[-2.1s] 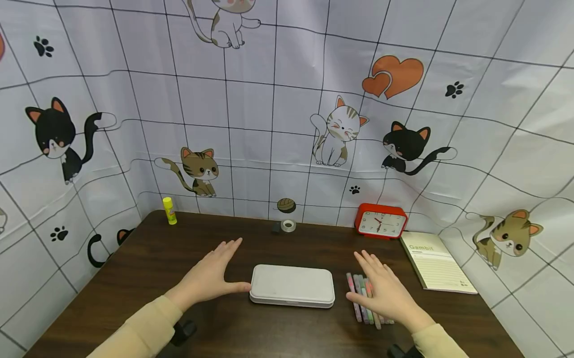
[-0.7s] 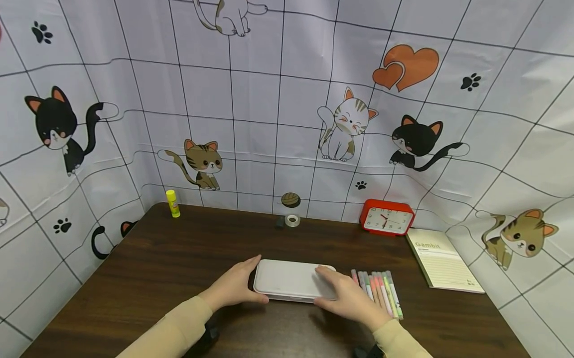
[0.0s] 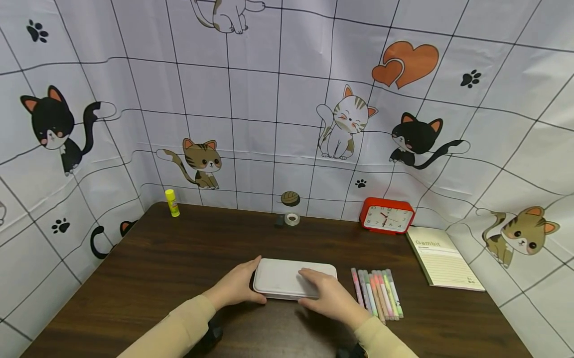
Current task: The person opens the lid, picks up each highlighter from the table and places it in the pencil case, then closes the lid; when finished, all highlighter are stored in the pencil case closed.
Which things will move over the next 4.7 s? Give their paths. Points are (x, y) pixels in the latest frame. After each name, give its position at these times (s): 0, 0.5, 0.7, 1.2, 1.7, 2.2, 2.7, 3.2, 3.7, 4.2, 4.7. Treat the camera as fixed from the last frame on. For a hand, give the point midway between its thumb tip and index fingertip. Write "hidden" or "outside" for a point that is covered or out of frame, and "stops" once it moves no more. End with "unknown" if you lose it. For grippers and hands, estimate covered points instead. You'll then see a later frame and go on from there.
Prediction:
right hand: (295, 284) (293, 285) (293, 285) (293, 285) (293, 285) (295, 285) (295, 284) (293, 286) (301, 287) (313, 288) (316, 288)

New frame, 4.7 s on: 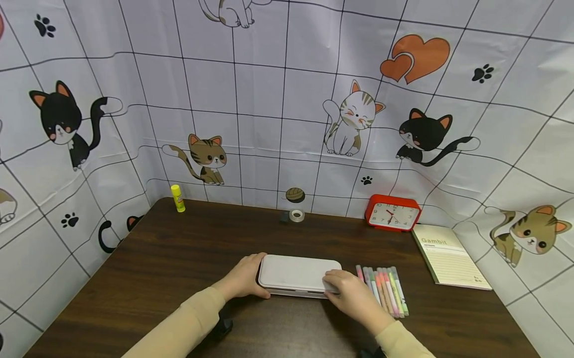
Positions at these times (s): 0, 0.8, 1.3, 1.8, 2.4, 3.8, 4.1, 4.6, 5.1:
right hand: (321, 285) (328, 284) (329, 281) (329, 279) (330, 275) (331, 261) (331, 258) (330, 250) (330, 245)

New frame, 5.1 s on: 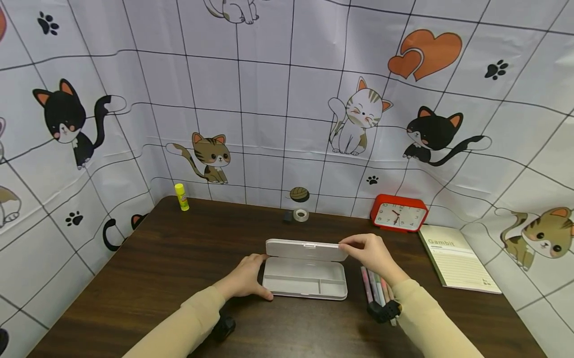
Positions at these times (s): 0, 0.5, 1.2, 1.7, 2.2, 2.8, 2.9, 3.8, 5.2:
right hand: (335, 246) (335, 242) (334, 235) (334, 232) (333, 229) (333, 229) (333, 229) (335, 230) (399, 272)

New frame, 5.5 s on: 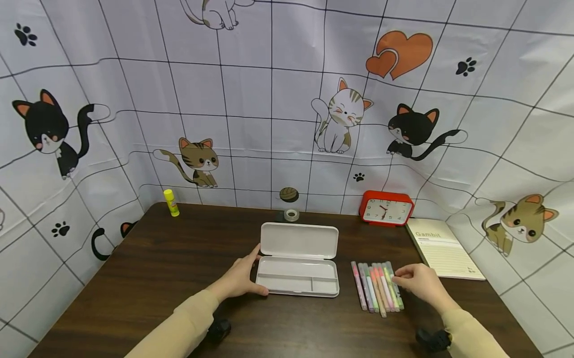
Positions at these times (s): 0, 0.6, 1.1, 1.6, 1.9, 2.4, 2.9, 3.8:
pale green highlighter: (396, 285) (401, 285) (405, 280) (385, 270) (368, 267) (335, 264) (315, 265) (297, 268)
right hand: (389, 277) (396, 283) (400, 280) (382, 272) (365, 269) (332, 264) (311, 264) (296, 266)

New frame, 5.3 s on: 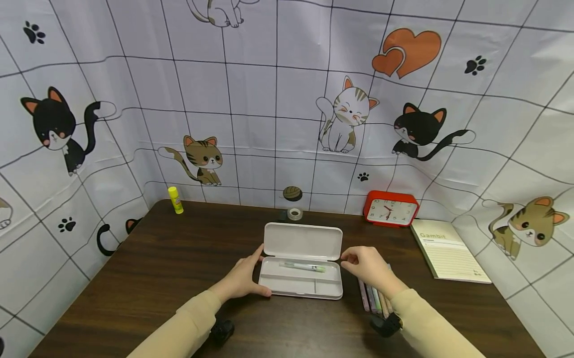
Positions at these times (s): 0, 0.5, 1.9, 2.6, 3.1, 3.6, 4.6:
yellow highlighter: (396, 294) (396, 294) (396, 294) (402, 288) (401, 282) (385, 273) (332, 261)
right hand: (339, 261) (360, 268) (391, 282) (397, 284) (397, 281) (379, 273) (326, 261)

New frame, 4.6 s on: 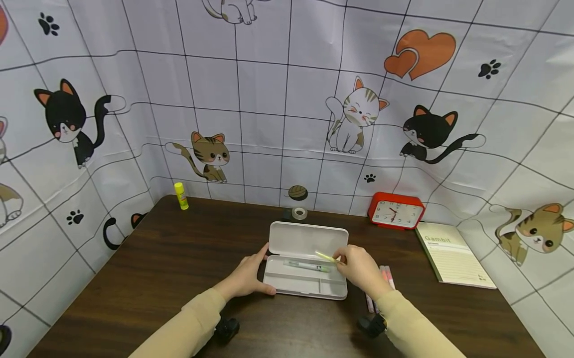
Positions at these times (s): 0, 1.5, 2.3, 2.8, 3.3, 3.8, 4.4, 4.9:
yellow highlighter: (338, 262) (312, 272) stops
right hand: (332, 261) (308, 266) (332, 265) (352, 270) (377, 277) (391, 285) stops

